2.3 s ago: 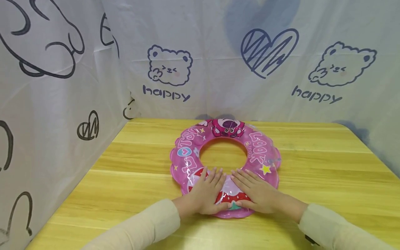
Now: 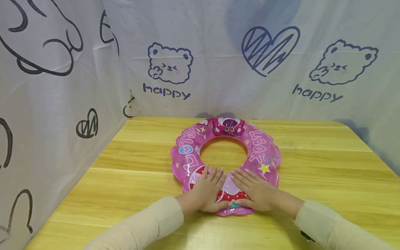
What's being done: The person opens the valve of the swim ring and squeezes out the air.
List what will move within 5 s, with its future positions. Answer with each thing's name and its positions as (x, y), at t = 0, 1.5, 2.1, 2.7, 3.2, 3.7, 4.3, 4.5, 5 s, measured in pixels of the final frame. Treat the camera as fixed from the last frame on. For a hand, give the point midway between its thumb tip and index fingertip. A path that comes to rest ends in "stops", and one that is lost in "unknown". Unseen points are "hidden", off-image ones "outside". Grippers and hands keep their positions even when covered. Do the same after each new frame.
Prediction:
pink inflatable swim ring: hidden (227, 166) (227, 166) (225, 164) (221, 165) (215, 162) (210, 158) stops

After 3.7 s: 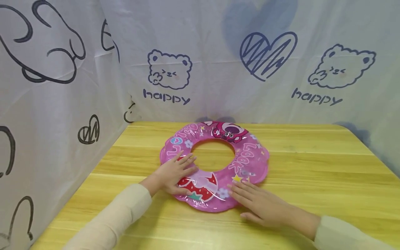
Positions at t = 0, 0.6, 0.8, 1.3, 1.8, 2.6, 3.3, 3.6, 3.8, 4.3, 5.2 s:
left hand: (194, 177) (185, 169) (194, 171) (197, 173) (198, 174) (199, 179) (199, 181) unknown
right hand: (231, 199) (243, 165) (242, 162) (238, 163) (238, 165) (240, 172) (233, 172) (233, 174) stops

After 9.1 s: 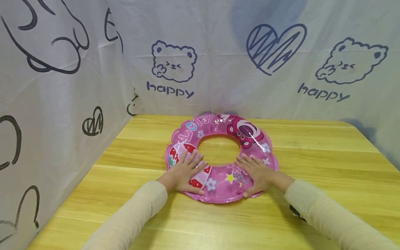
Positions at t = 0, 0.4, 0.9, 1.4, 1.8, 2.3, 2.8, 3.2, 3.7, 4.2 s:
right hand: (236, 175) (236, 176) (236, 178) (233, 177) (232, 178) (231, 179) (230, 181) stops

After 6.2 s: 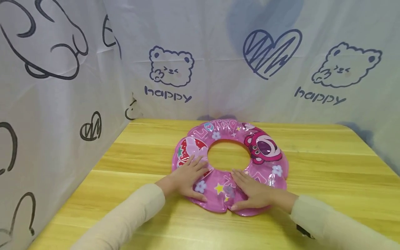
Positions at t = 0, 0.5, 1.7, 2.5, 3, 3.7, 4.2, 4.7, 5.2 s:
left hand: (207, 181) (220, 183) (222, 187) (213, 189) (210, 187) (210, 180) stops
right hand: (229, 186) (235, 187) (234, 188) (256, 161) (259, 166) (256, 169) (251, 179) (250, 182) (250, 183)

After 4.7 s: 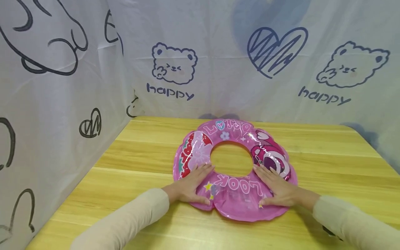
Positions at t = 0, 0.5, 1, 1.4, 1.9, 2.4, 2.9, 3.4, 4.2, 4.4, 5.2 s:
right hand: (252, 181) (251, 182) (250, 183) (250, 183) (250, 183) (250, 184) (250, 184) (246, 185) (239, 188) stops

